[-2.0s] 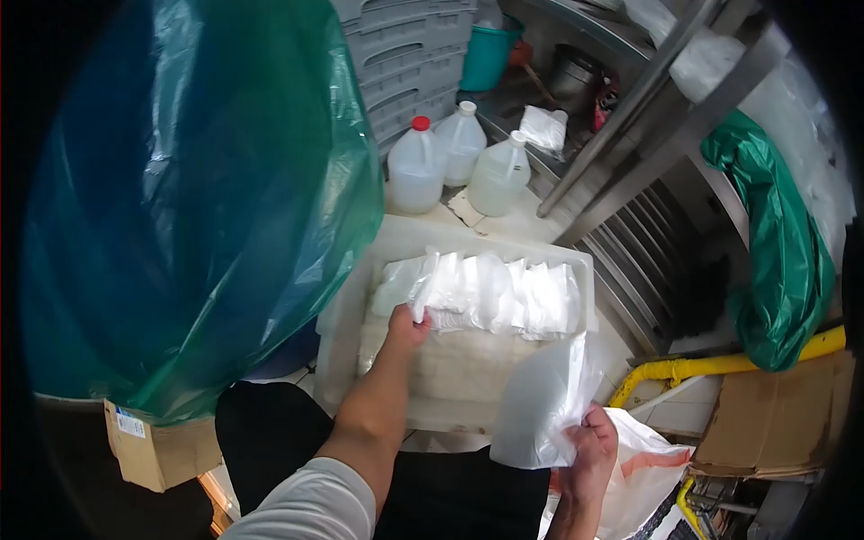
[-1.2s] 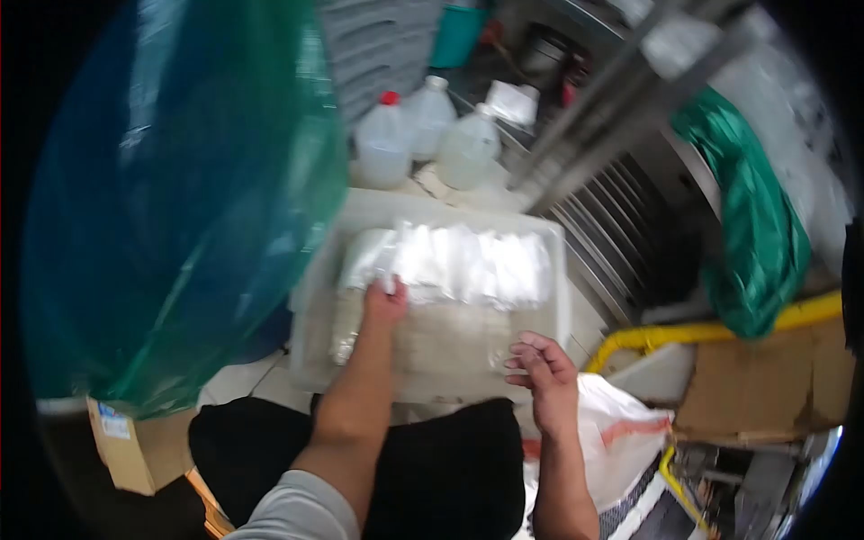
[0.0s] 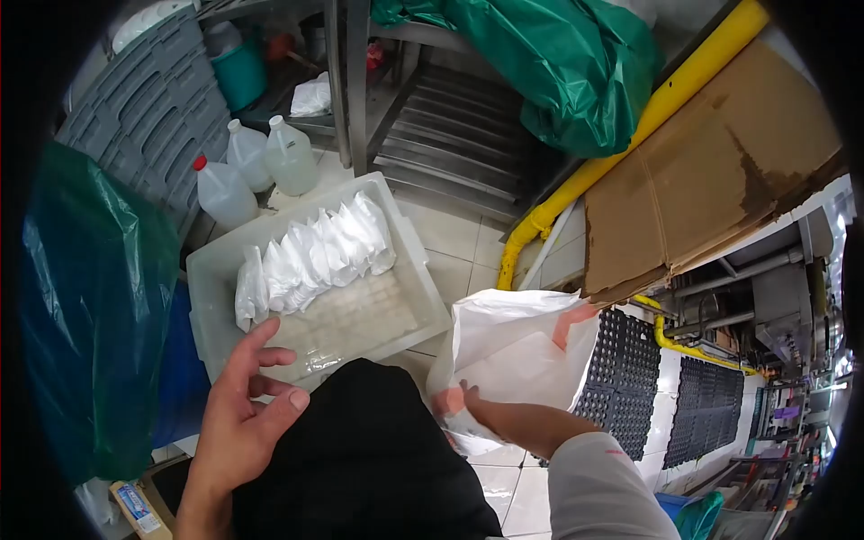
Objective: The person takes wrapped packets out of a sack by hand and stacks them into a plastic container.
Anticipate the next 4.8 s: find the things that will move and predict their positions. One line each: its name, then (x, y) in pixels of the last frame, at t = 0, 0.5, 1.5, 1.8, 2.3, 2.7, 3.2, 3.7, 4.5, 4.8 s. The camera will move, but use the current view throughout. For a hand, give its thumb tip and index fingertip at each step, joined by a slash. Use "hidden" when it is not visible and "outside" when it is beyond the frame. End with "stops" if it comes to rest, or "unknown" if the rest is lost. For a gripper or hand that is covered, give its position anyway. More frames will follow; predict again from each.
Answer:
white plastic-wrapped packet: hidden hidden (507, 353) (509, 341) (400, 293) (306, 279) (240, 347) (226, 305) (239, 290) (239, 290)
left hand: (301, 394)/(273, 324) (280, 395)/(264, 339) (290, 400)/(277, 342) (295, 400)/(287, 347) (332, 349)/(346, 331) (280, 326)/(270, 309) (239, 354)/(239, 327) (255, 405)/(246, 372) (282, 390)/(265, 338) (295, 391)/(279, 341)
right hand: (449, 397)/(449, 380) (457, 375)/(453, 361) (516, 343)/(525, 333) (538, 333)/(536, 311) (467, 286)/(442, 266) (366, 312)/(372, 277) (284, 352)/(278, 328) (209, 285)/(225, 275) (516, 352)/(527, 348) (513, 363)/(525, 349)

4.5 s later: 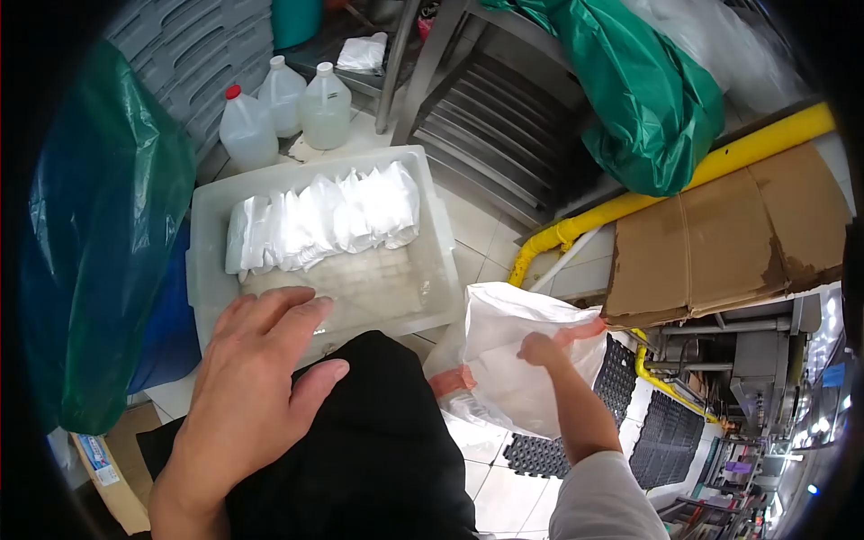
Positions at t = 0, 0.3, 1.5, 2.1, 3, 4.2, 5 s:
white plastic-wrapped packet: hidden hidden hidden hidden hidden (399, 280) (368, 284)
left hand: (328, 369)/(319, 305) (339, 371)/(330, 310) (356, 385)/(349, 327) (357, 388)/(352, 329) (357, 411)/(351, 355) (331, 412)/(326, 357) (274, 432)/(255, 374)
right hand: (514, 354)/(523, 352) (506, 363)/(519, 352) (498, 363)/(509, 365) (511, 369)/(522, 365) (506, 368)/(508, 346) (438, 269)/(447, 259) (332, 301)/(340, 298)

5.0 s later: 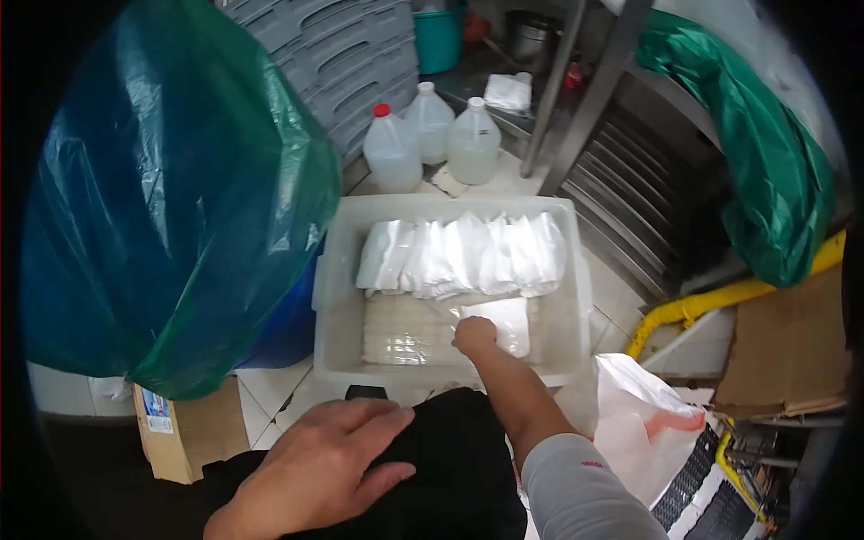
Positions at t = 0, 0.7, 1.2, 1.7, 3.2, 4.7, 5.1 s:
white plastic-wrapped packet: (497, 327) (529, 321) (546, 329) (546, 329) (546, 329) hidden hidden
white plastic-wrapped packet: hidden hidden hidden hidden hidden (562, 343) (530, 331)
left hand: (412, 470)/(409, 414) (412, 493)/(412, 433) (461, 483)/(469, 431) (487, 472)/(495, 421) (487, 463)/(497, 417) (465, 470)/(473, 418) (459, 482)/(467, 431)
right hand: (458, 337)/(466, 335) (544, 321)/(551, 321) (588, 295)/(594, 298) (610, 431)/(611, 431) (597, 425)/(596, 418) (593, 329)/(587, 312) (550, 306)/(550, 298)

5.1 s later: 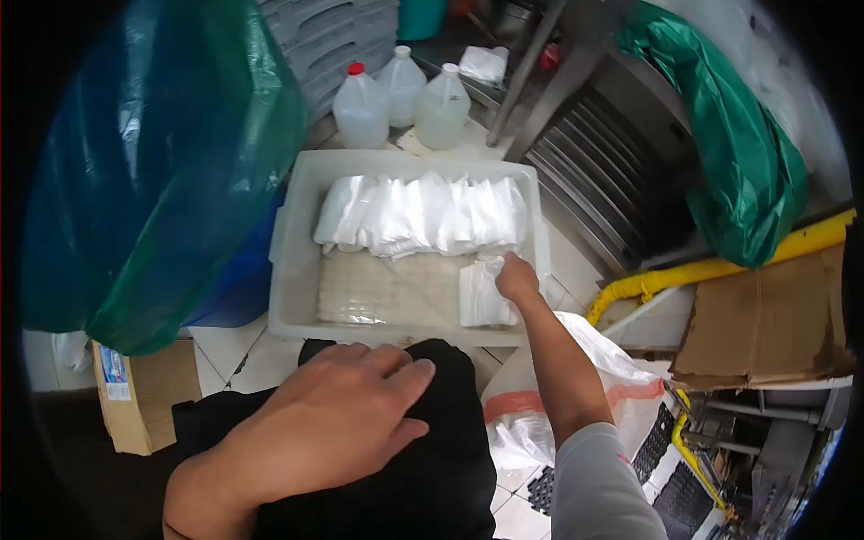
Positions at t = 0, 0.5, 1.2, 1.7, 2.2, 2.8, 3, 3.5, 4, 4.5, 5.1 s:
white plastic-wrapped packet: hidden hidden (568, 404) (603, 325) (467, 291) (480, 296) stops
white plastic-wrapped packet: hidden hidden hidden hidden hidden hidden hidden hidden hidden (553, 437) (679, 395)
left hand: (415, 425)/(423, 368) (444, 400)/(453, 346) (442, 402)/(452, 348) (425, 401)/(432, 345) (411, 405)/(415, 350) (424, 394)/(432, 340) (421, 388)/(429, 336) (438, 402)/(444, 352) (428, 401)/(436, 353) (416, 395)/(422, 347) (419, 379)/(421, 330)
right hand: (507, 269)/(508, 261) (552, 391)/(557, 390) (571, 401)/(574, 402) (631, 329)/(624, 336) (490, 291)/(495, 296) (577, 324)/(576, 330) (560, 387)/(564, 392) (482, 422)/(489, 417) (545, 405)/(553, 401) (533, 419)/(543, 421) (643, 410)/(639, 413)

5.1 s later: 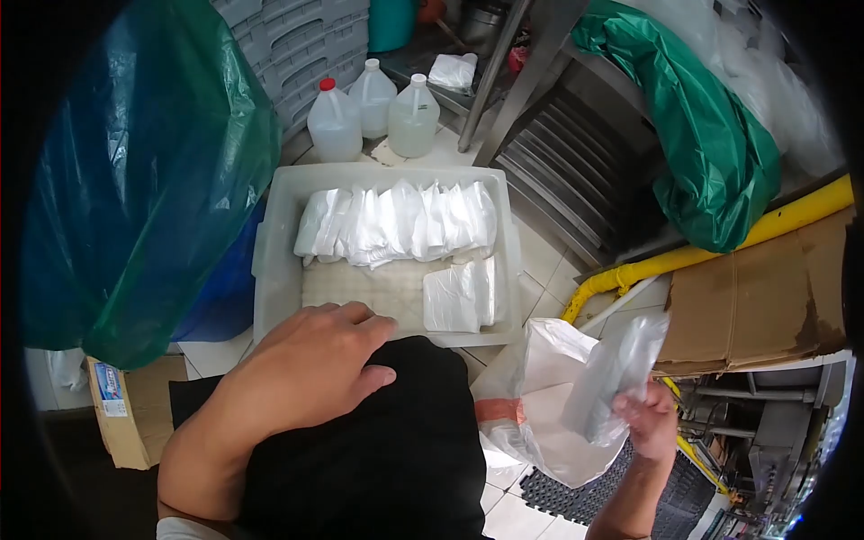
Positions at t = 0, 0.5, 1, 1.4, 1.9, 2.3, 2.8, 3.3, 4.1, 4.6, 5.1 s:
white plastic-wrapped packet: (614, 378) (426, 279) (442, 296) (454, 303) (454, 303) (454, 303) (454, 303) (454, 303) hidden hidden hidden
white plastic-wrapped packet: hidden hidden hidden hidden hidden hidden hidden (643, 380) (377, 276) (385, 299) (392, 295)
left hand: (383, 375)/(384, 330) (372, 375)/(364, 344) (367, 387)/(370, 341) (375, 380)/(378, 337) (383, 383)/(385, 340) (389, 386)/(389, 345) (386, 392)/(386, 347) (403, 381)/(404, 340) (399, 450)/(397, 417) (375, 438)/(381, 411) (393, 451)/(389, 417)
right hand: (614, 399)/(611, 402) (456, 282)/(461, 289) (453, 303)/(463, 307) (525, 322)/(529, 333) (498, 422)/(504, 414) (464, 425)/(469, 415) (506, 421)/(510, 408) (678, 371)/(670, 349) (358, 253)/(353, 238) (406, 286)/(422, 279) (425, 295)/(429, 301)

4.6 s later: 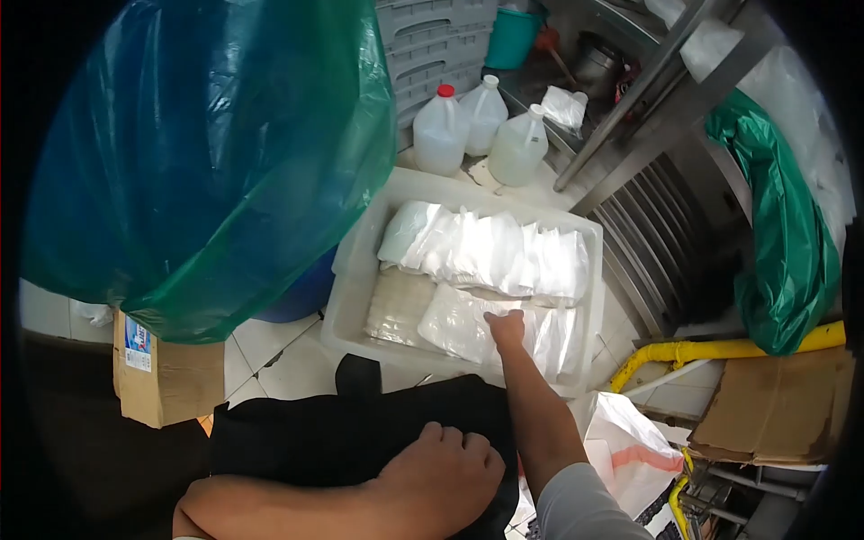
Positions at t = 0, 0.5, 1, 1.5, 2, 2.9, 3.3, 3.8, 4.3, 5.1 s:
white plastic-wrapped packet: (459, 324) (466, 322) (477, 325) (471, 324) (470, 323) (518, 333) (508, 337) (501, 339) (501, 339) hidden
white plastic-wrapped packet: hidden hidden hidden hidden hidden hidden hidden hidden (580, 461) (458, 313)
left hand: (470, 485)/(480, 460) (475, 494)/(480, 463) (472, 489)/(476, 458) (473, 488)/(477, 458) (475, 492)/(480, 462) (480, 488)/(484, 460) (486, 487)/(497, 454) unknown
right hand: (483, 316)/(498, 312) (499, 329)/(499, 336) (511, 329)/(521, 327) (495, 326)/(504, 331) (504, 329)/(506, 330) (534, 332)/(538, 333) (541, 349)/(539, 351) (577, 455)/(580, 455) (593, 462)/(595, 465) (477, 318)/(474, 323)

